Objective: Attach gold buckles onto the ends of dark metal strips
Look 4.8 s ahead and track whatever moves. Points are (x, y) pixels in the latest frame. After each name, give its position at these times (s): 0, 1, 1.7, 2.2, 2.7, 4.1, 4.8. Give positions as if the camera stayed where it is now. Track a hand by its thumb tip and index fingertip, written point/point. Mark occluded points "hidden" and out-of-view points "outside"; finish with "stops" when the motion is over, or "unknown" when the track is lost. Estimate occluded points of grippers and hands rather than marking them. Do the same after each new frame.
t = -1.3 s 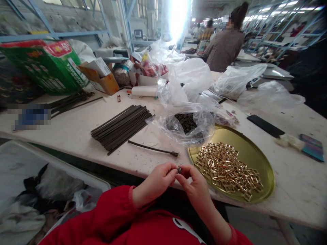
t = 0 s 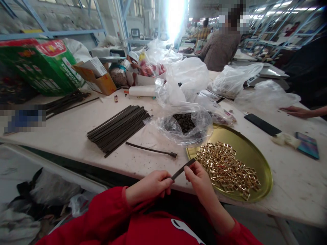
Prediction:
dark flat strip: (176, 175) (174, 177) (173, 175) (175, 179) (177, 177) (176, 164) (174, 163)
left hand: (172, 182)/(171, 189) (170, 184)/(177, 181) (170, 182)/(173, 175) (172, 182)/(174, 189) (176, 180)/(175, 187) (177, 170)/(175, 178) (173, 168)/(175, 173)
right hand: (184, 166)/(188, 172) (185, 167)/(185, 175) (189, 168)/(181, 169) (181, 174)/(181, 178) (179, 176)/(178, 182) (187, 164)/(183, 164) (185, 165)/(185, 160)

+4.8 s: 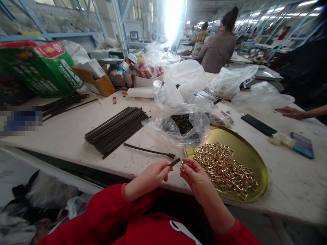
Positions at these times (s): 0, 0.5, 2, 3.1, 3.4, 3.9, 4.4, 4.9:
dark flat strip: (173, 164) (173, 172) (170, 179) (168, 180) (166, 179) (165, 181) (166, 179) (165, 176)
gold buckle: (181, 164) (180, 170) (173, 178) (173, 179) (172, 178) (170, 179) (170, 177) (169, 175)
left hand: (171, 169)/(173, 174) (170, 175)/(171, 183) (171, 182)/(169, 184) (173, 184)/(171, 187) (171, 183)/(170, 186) (170, 186)/(169, 186) (171, 182)/(171, 184) (165, 180)/(170, 173)
right hand: (183, 166)/(184, 161) (182, 172)/(182, 164) (185, 181)/(174, 173) (175, 181)/(179, 179) (176, 183)/(173, 179) (174, 184)/(172, 183) (174, 185)/(171, 180) (176, 183)/(169, 174)

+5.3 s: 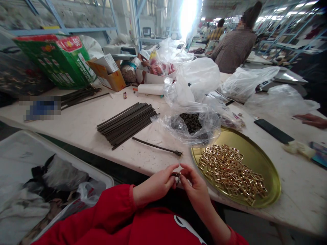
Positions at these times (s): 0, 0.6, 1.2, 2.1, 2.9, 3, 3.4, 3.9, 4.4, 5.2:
dark flat strip: (174, 174) (180, 171) (177, 157) (181, 153) (178, 161) (179, 162) (176, 163) (176, 167) (174, 170) (177, 177)
gold buckle: (178, 175) (182, 172) (179, 157) hidden hidden hidden hidden hidden (185, 166) (193, 178)
small dark keeper loop: hidden hidden hidden (185, 155) (181, 161) (182, 161) (178, 163) (178, 167) (178, 170) (182, 179)
left hand: (175, 177)/(182, 167) (183, 173)/(182, 177) (178, 158)/(178, 162) (182, 156)/(179, 161) (178, 162)/(178, 167) (179, 163)/(178, 167) (176, 166)/(181, 155) (178, 170)/(181, 155) (176, 175)/(181, 172) (181, 184)/(185, 176)
right hand: (181, 176)/(180, 166) (183, 165)/(180, 161) (193, 128)/(192, 129) (186, 156)/(186, 154) (181, 162)/(183, 161) (183, 162)/(183, 159) (182, 165)/(180, 161) (180, 169)/(179, 170) (183, 166)/(184, 165) (185, 178)/(186, 181)

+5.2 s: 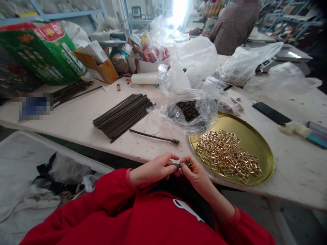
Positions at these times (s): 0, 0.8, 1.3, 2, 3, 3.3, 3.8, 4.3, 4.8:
dark flat strip: (173, 164) (174, 169) (173, 173) (169, 182) (168, 183) (167, 184) (137, 142) (146, 141) (146, 141)
gold buckle: (188, 164) (185, 169) (182, 172) (179, 181) (180, 180) (180, 179) hidden hidden hidden
small dark keeper loop: (178, 166) (177, 169) (177, 173) (174, 183) (174, 182) (174, 182) (173, 147) hidden hidden
left hand: (177, 170)/(181, 163) (177, 172)/(173, 182) (175, 175)/(172, 182) (169, 183)/(169, 192) (166, 185)/(164, 191) (164, 186)/(164, 193) (165, 147)/(163, 150) (136, 119)/(137, 119) (150, 149)/(150, 150)
right hand: (180, 165)/(182, 167) (181, 168)/(174, 165) (183, 173)/(176, 171) (179, 183)/(170, 177) (171, 184)/(167, 179) (173, 185)/(168, 182) (172, 151)/(172, 146) (171, 147)/(169, 140) (189, 142)/(183, 137)

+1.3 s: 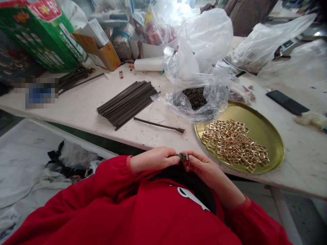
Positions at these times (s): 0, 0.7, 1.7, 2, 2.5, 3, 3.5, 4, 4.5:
dark flat strip: (179, 157) (175, 165) (174, 165) (173, 166) (142, 127) (151, 127) stops
gold buckle: (187, 157) (184, 166) (184, 165) (184, 164) hidden hidden hidden hidden (183, 132)
small dark keeper loop: (183, 157) (180, 166) (179, 165) (179, 165) (178, 133) hidden hidden hidden hidden
dark flat strip: hidden hidden hidden hidden hidden hidden (167, 132) (160, 150) (160, 141)
left hand: (180, 159)/(177, 166) (174, 166)/(174, 174) (171, 168)/(169, 174) (170, 169)/(169, 175) (170, 133)/(167, 136) (140, 105)/(140, 105) (155, 134)/(155, 136) (176, 140)/(181, 138) (172, 130)/(177, 129)
right hand: (189, 157)/(182, 155) (184, 166)/(175, 160) (177, 168)/(173, 163) (178, 168)/(173, 165) (177, 137)/(177, 132) (176, 134)/(174, 127) (196, 126)/(190, 123) (203, 107)/(199, 107) (197, 106)/(196, 104)

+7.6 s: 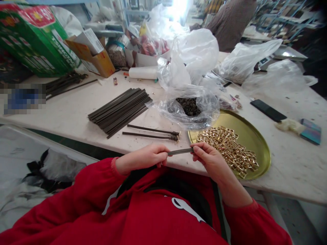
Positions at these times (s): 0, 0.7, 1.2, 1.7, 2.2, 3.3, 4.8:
dark flat strip: (173, 152) (170, 152) (170, 161) (173, 158) (174, 159) (162, 125) (184, 156)
small dark keeper loop: (193, 150) (194, 148) (189, 151) (180, 156) (186, 155) (183, 154) hidden
left hand: (166, 157)/(170, 161) (166, 155)/(164, 159) (168, 164)/(169, 173) (170, 159)/(171, 168) (172, 162)/(169, 170) (177, 147)/(177, 147) (182, 161)/(182, 168)
right hand: (194, 148)/(192, 147) (193, 147)/(194, 145) (191, 152)/(191, 149) (181, 155)/(180, 153) (186, 154)/(186, 154) (183, 158)/(179, 158) (190, 148)/(191, 159)

